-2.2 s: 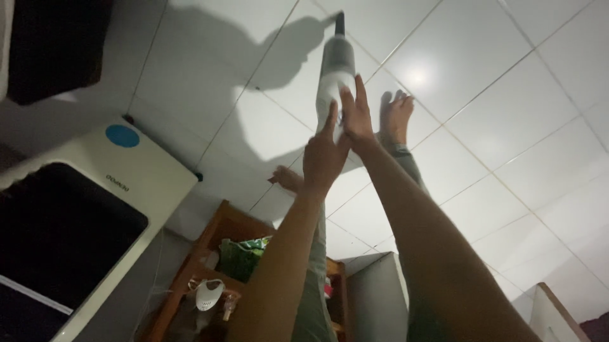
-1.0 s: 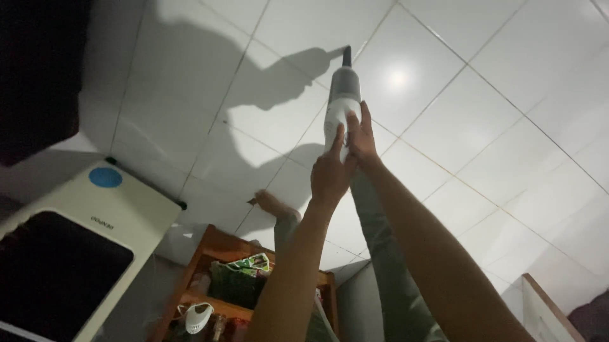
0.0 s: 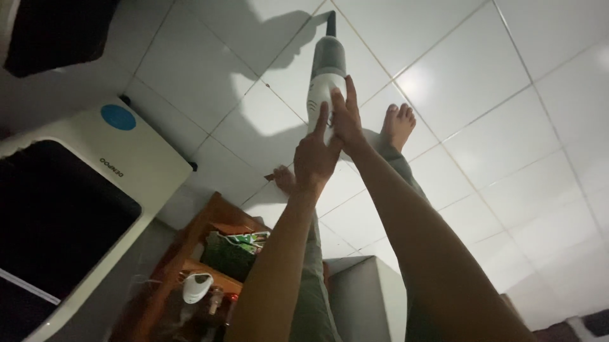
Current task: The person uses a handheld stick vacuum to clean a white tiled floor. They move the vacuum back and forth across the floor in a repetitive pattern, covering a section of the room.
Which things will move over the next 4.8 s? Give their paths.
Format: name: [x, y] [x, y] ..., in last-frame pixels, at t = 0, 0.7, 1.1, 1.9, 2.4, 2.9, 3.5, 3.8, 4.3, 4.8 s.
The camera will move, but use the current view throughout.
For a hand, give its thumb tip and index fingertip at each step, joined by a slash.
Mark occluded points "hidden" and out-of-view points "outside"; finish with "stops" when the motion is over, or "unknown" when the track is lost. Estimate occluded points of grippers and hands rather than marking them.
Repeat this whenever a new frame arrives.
white and grey handheld vacuum: [327, 79] [364, 119] [369, 146] [318, 101] [345, 150] [348, 164] [310, 111] [318, 138] [348, 200] [325, 164]
left hand: [340, 134]/[323, 105] [366, 175]/[358, 145] [359, 195]/[361, 166] [338, 151]/[320, 124] [362, 201]/[350, 175] [368, 214]/[354, 187] [343, 149]/[313, 134] [351, 177]/[326, 159] [378, 234]/[354, 215] [355, 200]/[333, 185]
right hand: [392, 105]/[397, 104] [369, 125]/[381, 117] [373, 156]/[385, 146] [325, 106]/[341, 87] [353, 154]/[366, 137] [359, 167]/[371, 150] [324, 109]/[334, 86] [325, 140]/[343, 116] [342, 204]/[357, 177] [331, 166]/[344, 139]

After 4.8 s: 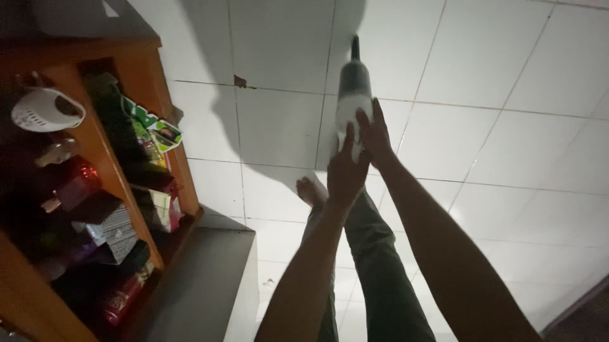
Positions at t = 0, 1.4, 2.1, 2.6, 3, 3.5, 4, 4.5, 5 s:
white and grey handheld vacuum: [354, 98] [317, 148] [319, 39] [298, 132] [289, 142] [271, 55] [266, 77] [265, 142] [247, 84]
left hand: [368, 146]/[349, 121] [333, 198]/[315, 172] [337, 89]/[315, 61] [311, 180]/[295, 156] [297, 191]/[285, 169] [290, 105]/[272, 81] [285, 124]/[265, 102] [273, 190]/[260, 168] [262, 132]/[242, 108]
right hand: [354, 104]/[373, 96] [321, 155]/[340, 140] [329, 47]/[348, 35] [306, 137]/[326, 123] [295, 147]/[316, 131] [275, 61]/[300, 50] [271, 83]/[294, 70] [275, 144]/[296, 129] [258, 90]/[282, 74]

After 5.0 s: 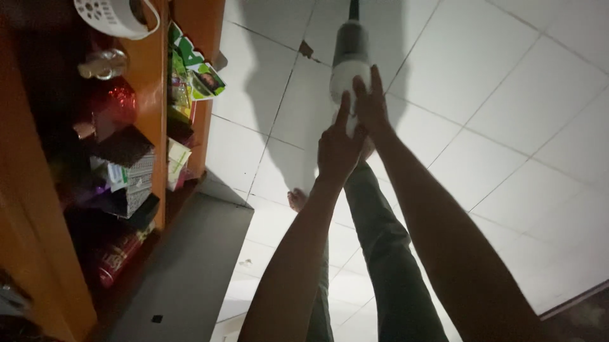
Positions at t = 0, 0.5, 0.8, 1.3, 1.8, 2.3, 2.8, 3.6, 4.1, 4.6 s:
white and grey handheld vacuum: [350, 66] [361, 24] [334, 82] [309, 125] [327, 27] [320, 37] [299, 140] [293, 141] [294, 158] [285, 210]
left hand: [364, 124]/[347, 92] [378, 84]/[353, 51] [348, 141]/[330, 109] [316, 179]/[300, 152] [338, 86]/[316, 54] [329, 98]/[312, 63] [306, 192]/[294, 164] [304, 189]/[287, 163] [310, 207]/[293, 183] [297, 252]/[285, 229]
right hand: [354, 75]/[375, 66] [367, 38]/[384, 25] [335, 95]/[355, 85] [312, 132]/[332, 120] [333, 40]/[352, 31] [321, 52]/[344, 44] [300, 142]/[323, 128] [299, 147]/[316, 130] [293, 164]/[313, 147] [287, 217]/[305, 199]

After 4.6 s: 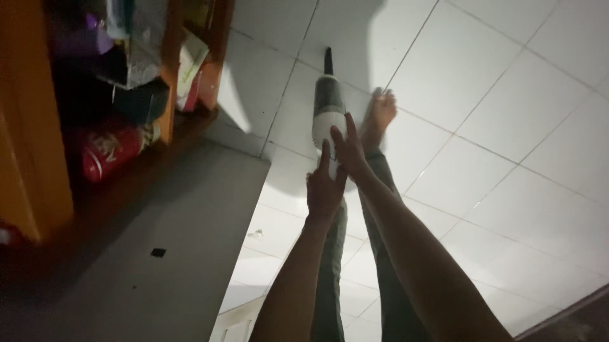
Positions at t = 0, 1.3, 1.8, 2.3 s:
white and grey handheld vacuum: [328, 115] [393, 40] [364, 130] [377, 128]
left hand: [345, 163]/[328, 138] [414, 93]/[393, 60] [375, 182]/[361, 153] [386, 180]/[372, 151]
right hand: [331, 125]/[349, 111] [388, 50]/[404, 45] [368, 135]/[382, 126] [380, 133]/[393, 127]

